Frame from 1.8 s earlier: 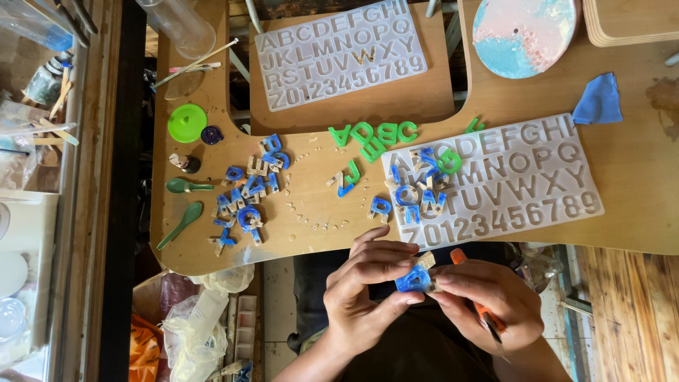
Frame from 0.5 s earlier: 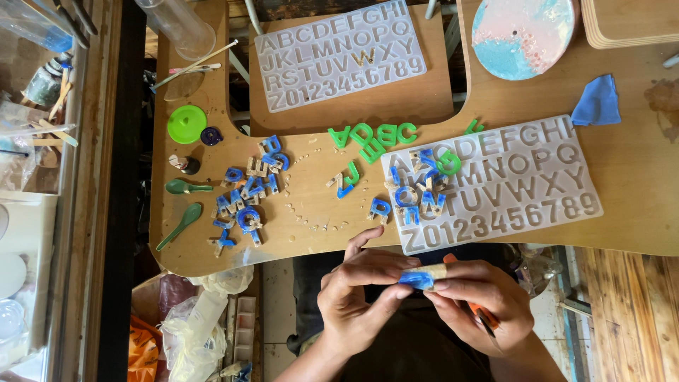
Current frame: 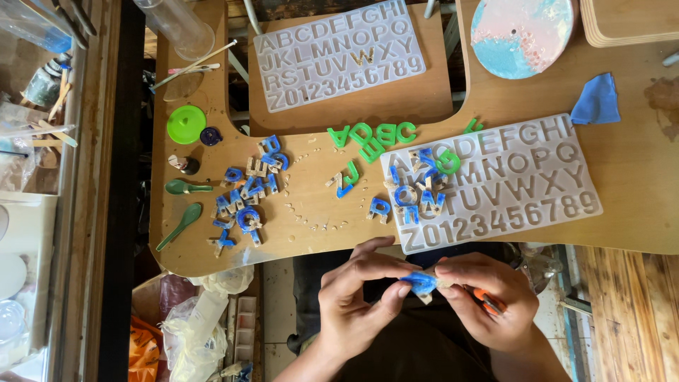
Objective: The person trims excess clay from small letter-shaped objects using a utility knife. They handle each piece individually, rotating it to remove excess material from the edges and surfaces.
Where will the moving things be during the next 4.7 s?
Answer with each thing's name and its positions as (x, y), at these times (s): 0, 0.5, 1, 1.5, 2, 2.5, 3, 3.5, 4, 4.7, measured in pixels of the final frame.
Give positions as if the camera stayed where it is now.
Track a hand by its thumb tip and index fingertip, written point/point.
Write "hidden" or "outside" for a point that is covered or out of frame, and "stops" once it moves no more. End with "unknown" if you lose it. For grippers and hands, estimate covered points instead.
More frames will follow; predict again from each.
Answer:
blue and beige letter A: (422, 284) (425, 288) (422, 284) (421, 282) (407, 280) (402, 278) (401, 277) (397, 273) stops
orange utility knife: (484, 298) (486, 298) (487, 298) (486, 295) (469, 284) (479, 273) (487, 272) (485, 269) (476, 279) (474, 277)
left hand: (407, 286)/(405, 274) (410, 289)/(410, 270) (401, 278)/(410, 266) (404, 282)/(407, 267) (408, 299)/(419, 267) (404, 299)/(413, 259) (404, 298)/(411, 257) stops
right hand: (446, 287)/(446, 272) (444, 286)/(442, 276) (439, 288)/(448, 277) (439, 290)/(449, 277) (455, 313)/(459, 266) (439, 297)/(436, 273) (433, 294)/(436, 270) (428, 283)/(432, 263) (444, 278)/(434, 272) (447, 270)/(429, 267)

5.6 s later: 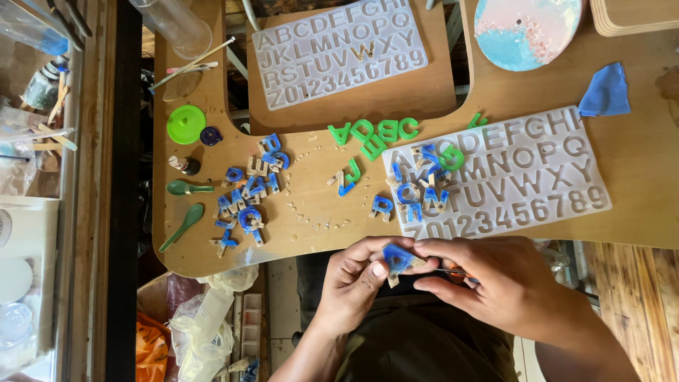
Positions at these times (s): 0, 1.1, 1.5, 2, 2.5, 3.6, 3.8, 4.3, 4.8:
blue and beige letter A: (398, 260) (409, 273) (412, 275) (409, 276) (405, 278) (412, 251) (413, 244) (450, 184) (450, 184)
orange utility knife: (467, 276) (476, 287) (479, 289) (475, 287) (476, 294) (459, 266) (458, 259) (496, 204) (502, 203)
left hand: (384, 268)/(407, 244) (395, 282)/(411, 255) (400, 285)/(416, 258) (399, 286)/(414, 262) (393, 287)/(410, 263) (407, 257)/(412, 244) (415, 247)/(414, 241) (318, 197)/(319, 217) (262, 171)/(260, 157)
right hand: (420, 286)/(418, 244) (430, 278)/(438, 263) (434, 277)/(440, 265) (424, 286)/(436, 263) (436, 275)/(435, 263) (425, 269)/(429, 250) (431, 257)/(430, 239) (470, 195)/(494, 204) (471, 205)/(505, 182)

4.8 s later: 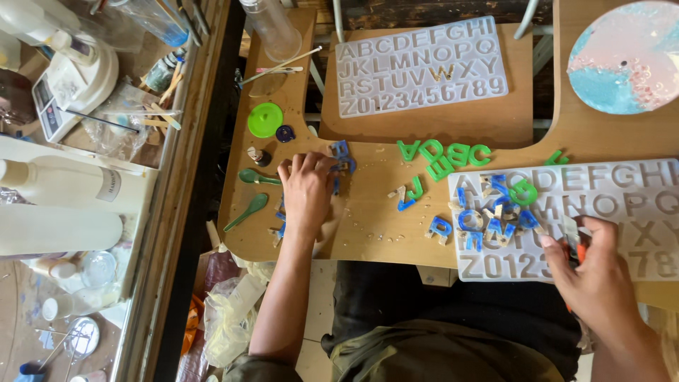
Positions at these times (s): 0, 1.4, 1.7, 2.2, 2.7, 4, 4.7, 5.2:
orange utility knife: (579, 250) (514, 320) (513, 320) (522, 324) (537, 329) (535, 302) stops
blue and beige letter I: hidden (473, 293) (473, 289) (482, 298) (492, 307) (459, 290) (453, 297) (452, 298)
left hand: (332, 175)/(333, 162) (451, 292)/(450, 286) (458, 287)/(447, 279) (460, 297)/(456, 294) (465, 317)/(465, 320) (461, 311)/(467, 274) (471, 318)/(466, 279) (471, 316)/(465, 280)
right hand: (544, 247)/(585, 229) (479, 311)/(499, 300) (476, 307)/(491, 296) (495, 311)/(507, 306) (511, 321)/(520, 315) (487, 318)/(484, 292) (484, 315)/(481, 287) (484, 314)/(481, 286)

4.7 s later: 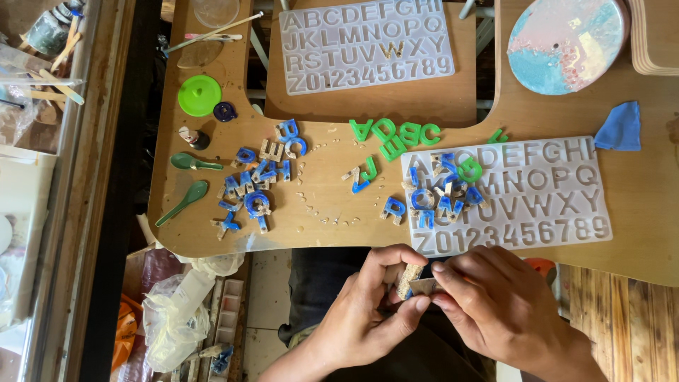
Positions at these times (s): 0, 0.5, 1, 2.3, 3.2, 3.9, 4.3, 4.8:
orange utility knife: (483, 277) (485, 276) (485, 275) (483, 270) (496, 290) (505, 295) (508, 297) (509, 306)
blue and beige letter I: (408, 281) (408, 282) (410, 281) (408, 279) (430, 279) (440, 288) (440, 285) (438, 290)
left hand: (426, 301)/(421, 261) (426, 299)/(420, 263) (429, 300)/(422, 260) (432, 296)/(423, 258) (427, 292)/(423, 272) (426, 303)/(419, 286) (427, 301)/(422, 278) (434, 300)/(432, 282)
right hand: (438, 295)/(436, 268) (438, 294)/(436, 267) (439, 298)/(438, 269) (444, 285)/(445, 263) (446, 286)/(449, 271) (460, 295)/(455, 275) (454, 294)/(457, 270) (450, 297)/(458, 280)

